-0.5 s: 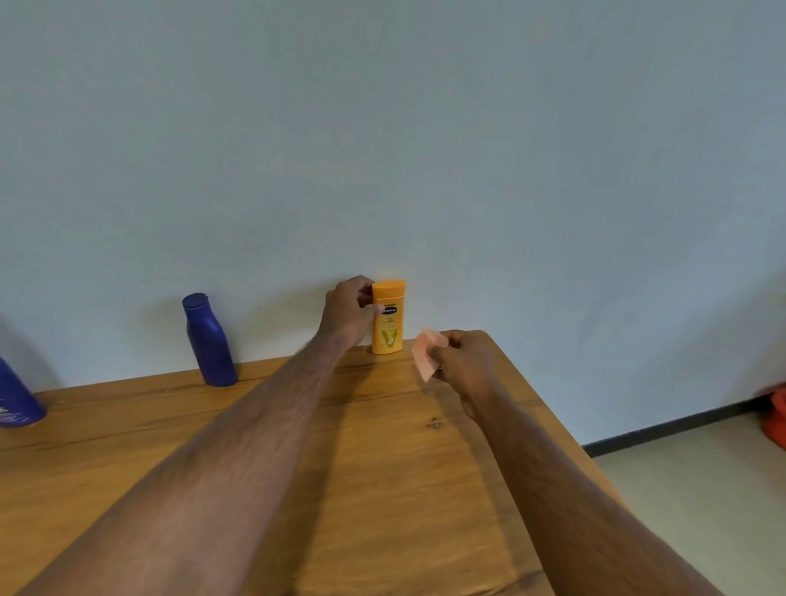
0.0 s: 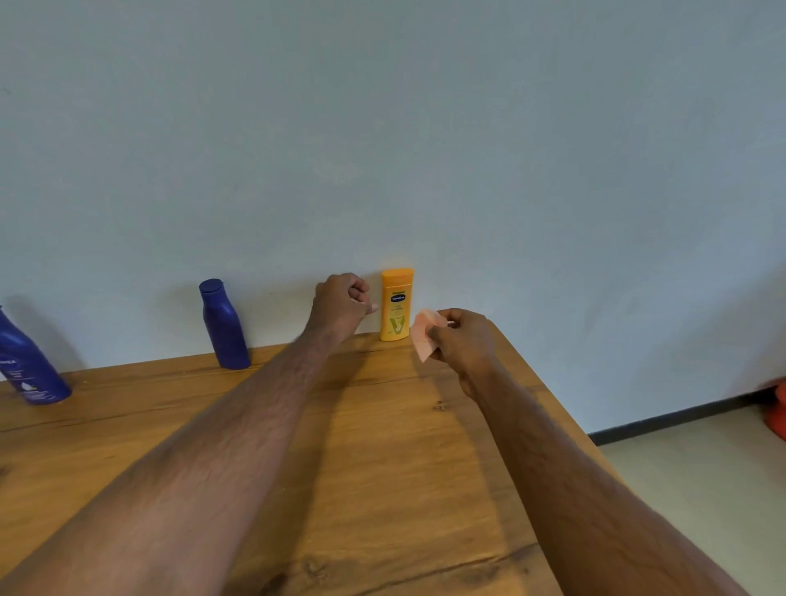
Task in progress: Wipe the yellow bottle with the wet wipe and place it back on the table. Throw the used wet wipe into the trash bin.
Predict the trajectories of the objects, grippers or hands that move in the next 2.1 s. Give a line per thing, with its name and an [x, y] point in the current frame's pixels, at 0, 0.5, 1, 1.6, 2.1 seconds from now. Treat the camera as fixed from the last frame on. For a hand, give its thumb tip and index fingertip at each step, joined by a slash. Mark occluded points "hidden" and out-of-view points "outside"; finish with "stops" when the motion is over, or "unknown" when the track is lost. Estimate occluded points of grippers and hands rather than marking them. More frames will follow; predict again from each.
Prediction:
crumpled pink wet wipe: [425, 333] [337, 378] outside outside outside
left hand: [375, 307]/[365, 292] [297, 366]/[296, 363] outside outside outside
right hand: [429, 325]/[437, 312] [355, 368]/[336, 358] outside outside outside

